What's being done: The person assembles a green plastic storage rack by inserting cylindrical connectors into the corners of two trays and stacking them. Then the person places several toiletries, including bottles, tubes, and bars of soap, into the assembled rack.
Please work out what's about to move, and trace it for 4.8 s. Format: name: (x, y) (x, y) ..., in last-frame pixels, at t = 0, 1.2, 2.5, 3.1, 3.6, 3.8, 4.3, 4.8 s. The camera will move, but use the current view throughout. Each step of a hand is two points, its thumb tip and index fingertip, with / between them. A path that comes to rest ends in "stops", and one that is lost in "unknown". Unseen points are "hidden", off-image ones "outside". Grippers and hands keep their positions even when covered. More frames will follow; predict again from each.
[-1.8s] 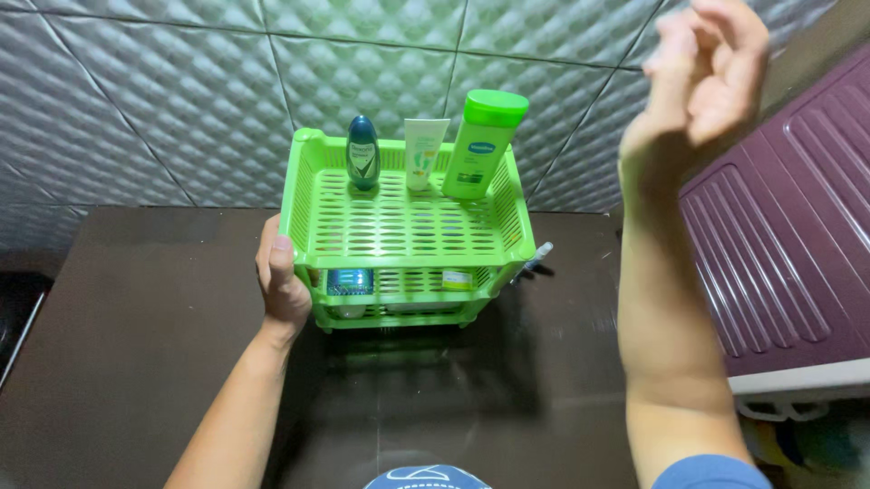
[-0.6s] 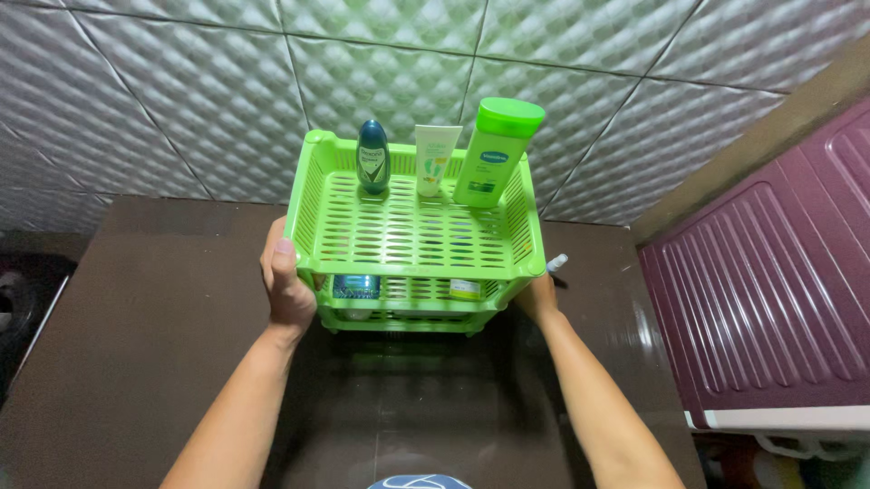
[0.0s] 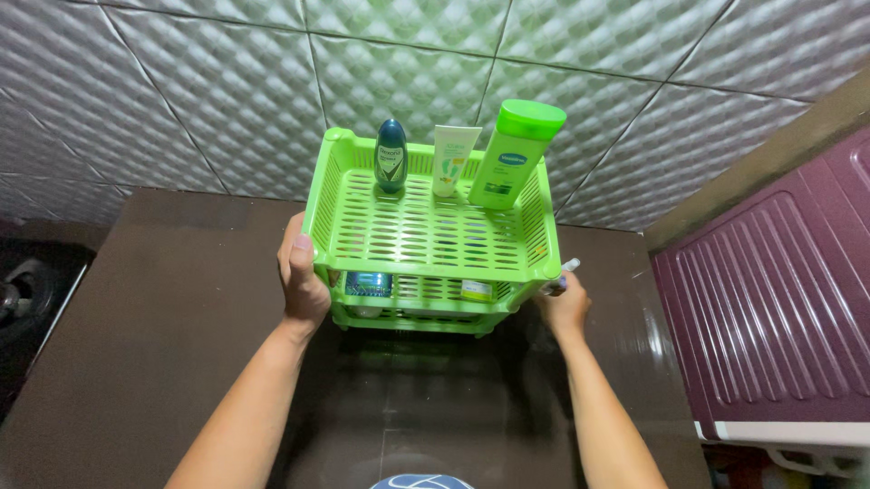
clear bottle with purple-labelled cap: (551, 288) (508, 231) (502, 238) stops
small blue spray bottle with white top: (565, 269) (565, 269) (625, 220) (378, 157) (349, 169) (350, 166) (346, 163) (350, 153)
right hand: (535, 289)/(550, 275) (495, 254)/(506, 208) (627, 217)/(643, 210) (393, 166)/(379, 141) (352, 152)/(350, 154) (357, 147)/(348, 147) (354, 142)/(332, 144) (678, 28)/(698, 14)

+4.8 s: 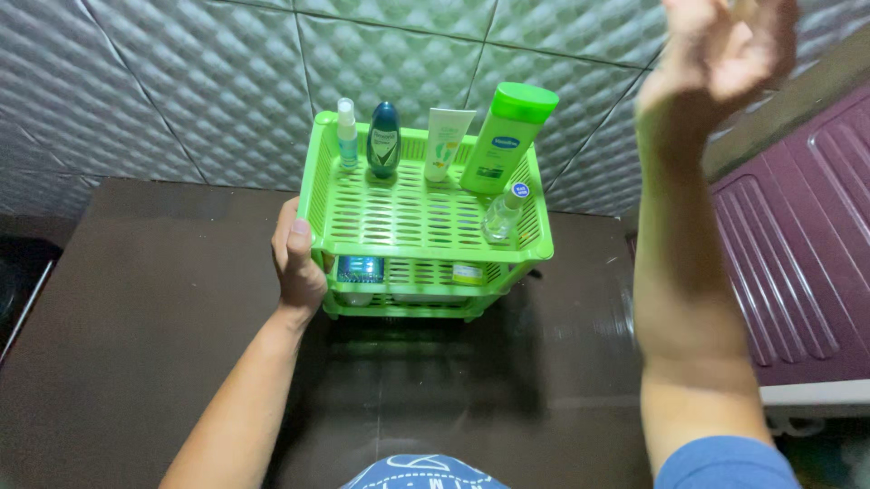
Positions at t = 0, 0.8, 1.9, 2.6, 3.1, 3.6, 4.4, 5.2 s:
slim roll-on bottle with teal cap: hidden (547, 263) (452, 208) (454, 215) (470, 202) stops
slim roll-on bottle with orange cap: hidden hidden hidden hidden hidden hidden (522, 132) (386, 203)
right hand: (681, 12)/outside (536, 261)/(543, 255) (459, 212)/(444, 195) (459, 223)/(440, 190) (654, 154)/(655, 153) (514, 240)/(518, 233) (510, 145)/(520, 113) (396, 201)/(379, 187)

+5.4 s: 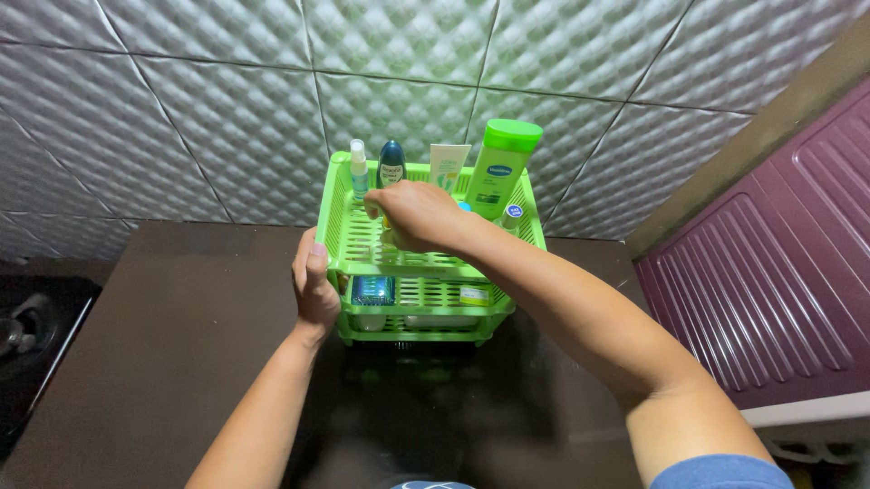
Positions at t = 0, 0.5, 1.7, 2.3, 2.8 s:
left hand: (317, 246)/(339, 229) (315, 248)/(337, 228) (383, 422)/(374, 376) (386, 404)/(374, 364) (388, 397)/(377, 357)
right hand: (392, 234)/(376, 214) (373, 220)/(377, 184) (463, 417)/(475, 377) (466, 397)/(476, 363) (472, 390)/(481, 361)

